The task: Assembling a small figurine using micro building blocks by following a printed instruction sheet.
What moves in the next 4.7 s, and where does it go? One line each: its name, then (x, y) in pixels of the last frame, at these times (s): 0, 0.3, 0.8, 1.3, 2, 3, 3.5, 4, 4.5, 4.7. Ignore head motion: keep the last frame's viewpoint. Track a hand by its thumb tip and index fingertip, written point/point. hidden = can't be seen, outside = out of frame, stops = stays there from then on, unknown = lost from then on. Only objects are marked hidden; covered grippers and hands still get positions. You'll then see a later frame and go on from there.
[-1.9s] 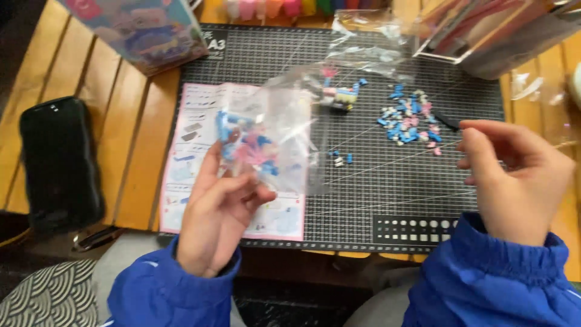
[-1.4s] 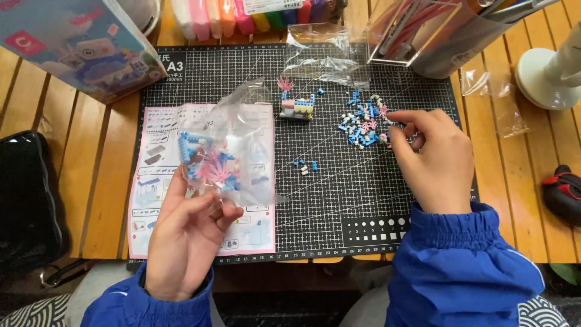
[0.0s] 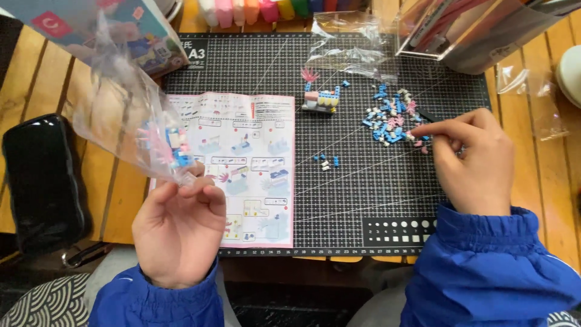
clear plastic bag of micro blocks: (145, 123) (120, 137) (134, 134) (136, 132) (133, 134) (118, 133) (136, 122) (22, 54) (131, 57) (192, 78)
left hand: (176, 185)/(174, 161) (155, 189)/(157, 176) (157, 186)/(144, 200) (153, 182)/(140, 182) (152, 186)/(119, 151) (131, 184)/(124, 199) (155, 184)/(145, 195) (75, 119)/(77, 98) (145, 103)/(141, 100) (191, 122)/(185, 127)
right hand: (447, 137)/(416, 127) (449, 141)/(418, 128) (446, 155)/(427, 137) (434, 126)/(412, 130) (439, 130)/(417, 129) unknown

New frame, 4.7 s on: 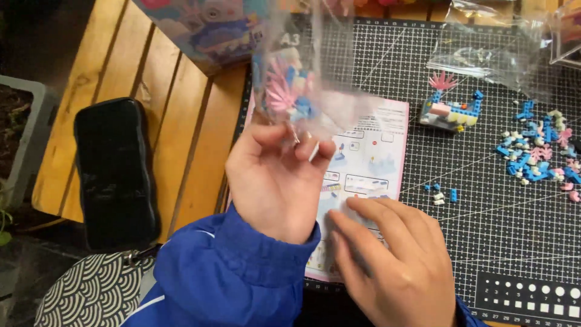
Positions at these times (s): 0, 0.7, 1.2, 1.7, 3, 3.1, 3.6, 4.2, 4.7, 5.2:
clear plastic bag of micro blocks: (295, 77) (327, 97) (325, 93) (327, 95) (329, 96) (329, 95) (328, 94) (335, 89) (472, 153) (506, 177)
left hand: (285, 131)/(278, 137) (306, 146)/(298, 148) (305, 143)/(299, 140) (305, 142)/(299, 145) (305, 143)/(300, 147) (306, 143)/(300, 147) (306, 144)/(303, 140) (310, 141)/(295, 144) (400, 188)/(387, 121) (404, 200)/(417, 135)
right hand: (338, 229)/(336, 217) (348, 238)/(358, 199) (350, 242)/(359, 199) (437, 226)/(437, 226) (368, 239)/(371, 195) (369, 240)/(371, 194) (376, 239)/(379, 196) outside outside/(575, 178) (534, 210)/(500, 190)

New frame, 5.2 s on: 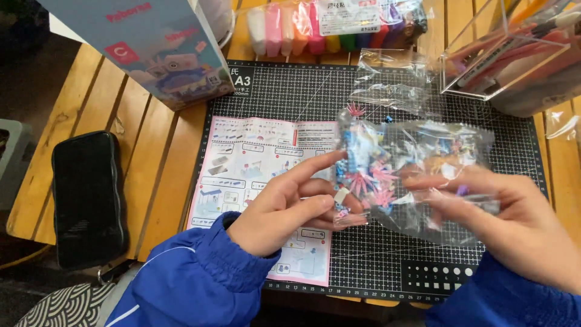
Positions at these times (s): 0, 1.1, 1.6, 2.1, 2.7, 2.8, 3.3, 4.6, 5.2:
clear plastic bag of micro blocks: (404, 177) (405, 186) (385, 191) (289, 124) (258, 96) (258, 95) (271, 97) (376, 202) (383, 193)
left hand: (330, 199)/(341, 150) (330, 195)/(331, 177) (318, 186)/(325, 166) (260, 144)/(267, 127) (256, 141)/(265, 122) (255, 140)/(265, 121) (259, 144)/(261, 136) (328, 196)/(332, 186) (343, 221)/(338, 184)
right hand: (429, 201)/(408, 188) (431, 211)/(411, 199) (422, 211)/(370, 206) (557, 153)/(543, 137) (510, 171)/(496, 161) (508, 172)/(495, 162) (514, 166)/(500, 156) (386, 233)/(359, 234) (371, 222)/(360, 222)

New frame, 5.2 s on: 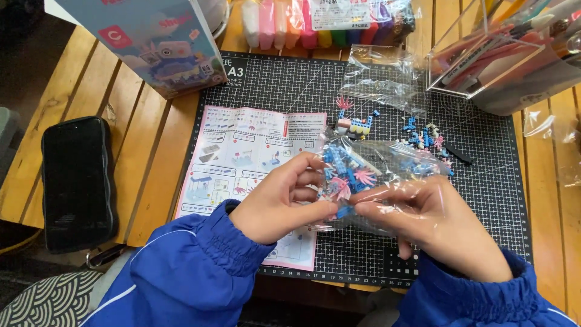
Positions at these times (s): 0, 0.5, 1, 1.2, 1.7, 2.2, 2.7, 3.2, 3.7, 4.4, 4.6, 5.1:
clear plastic bag of micro blocks: (372, 182) (365, 181) (364, 176) (359, 165) (282, 102) (257, 92) (262, 93) (259, 93) (261, 96) (354, 169) (358, 169) (362, 186)
small white brick: hidden hidden hidden (364, 189) (391, 172) (375, 186) (371, 185) stops
left hand: (333, 208)/(330, 173) (335, 208)/(341, 163) (329, 201)/(336, 160) (320, 188)/(321, 151) (271, 143)/(264, 109) (245, 127)/(239, 107) (250, 130)/(248, 108) (250, 130)/(245, 110) (252, 132)/(248, 110) (309, 195)/(307, 153) (308, 197)/(307, 144) (314, 203)/(322, 164)
right hand: (360, 209)/(350, 210) (344, 203)/(348, 202) (357, 197)/(360, 203) (370, 192)/(371, 189) (398, 169)/(399, 172) (381, 183)/(381, 187) (377, 181)/(376, 184) (379, 184)/(378, 185) (386, 180)/(388, 179) (444, 184)/(430, 172) (438, 192)/(465, 167) (391, 205)/(376, 208)

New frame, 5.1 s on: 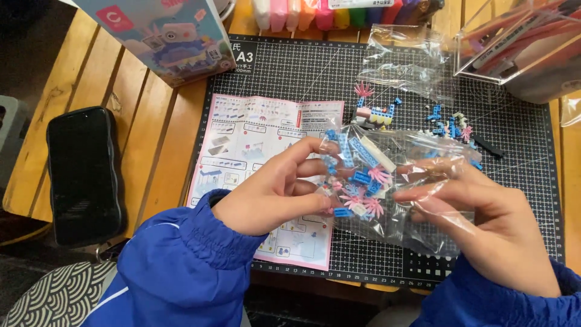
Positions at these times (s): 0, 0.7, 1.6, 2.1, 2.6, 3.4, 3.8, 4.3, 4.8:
clear plastic bag of micro blocks: (386, 182) (393, 185) (348, 149) (297, 104) (287, 95) (298, 95) stops
small blue brick: hidden hidden hidden hidden hidden hidden (418, 149) (410, 179) (392, 177)
left hand: (333, 200)/(341, 156) (337, 213)/(341, 120) (314, 185)/(304, 97) (276, 140)/(251, 75) (271, 136)/(241, 66) (280, 134)/(253, 71) stops
right hand: (418, 202)/(400, 205) (419, 202)/(402, 192) (530, 177)/(512, 164) (498, 160)/(486, 148) (474, 171)/(461, 165) (425, 154)/(431, 143) (421, 156)/(427, 150) (413, 183)/(420, 181) (427, 189)/(432, 183)

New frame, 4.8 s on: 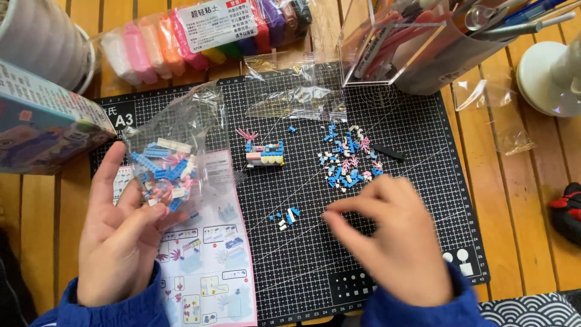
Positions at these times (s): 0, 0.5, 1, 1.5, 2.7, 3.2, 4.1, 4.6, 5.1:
clear plastic bag of micro blocks: (172, 156) (173, 155) (174, 156) (168, 151) (159, 140) (137, 136) (140, 155) stops
small blue brick: hidden (380, 174) (381, 176) (327, 210) hidden (315, 203) stops
left hand: (162, 206)/(119, 144) (162, 209)/(122, 146) (162, 210)/(121, 147) (164, 206)/(111, 144) (158, 180)/(103, 127) (139, 183)/(75, 126) (138, 201)/(88, 147) (136, 199)/(85, 146) (134, 197)/(85, 146)
right hand: (327, 218)/(333, 208) (411, 195)/(407, 187) (390, 183)/(392, 175) (340, 205)/(346, 204) (226, 282)/(248, 263) (305, 226)/(312, 212) (237, 259)/(231, 202) (244, 261)/(233, 232) (244, 264)/(227, 230)

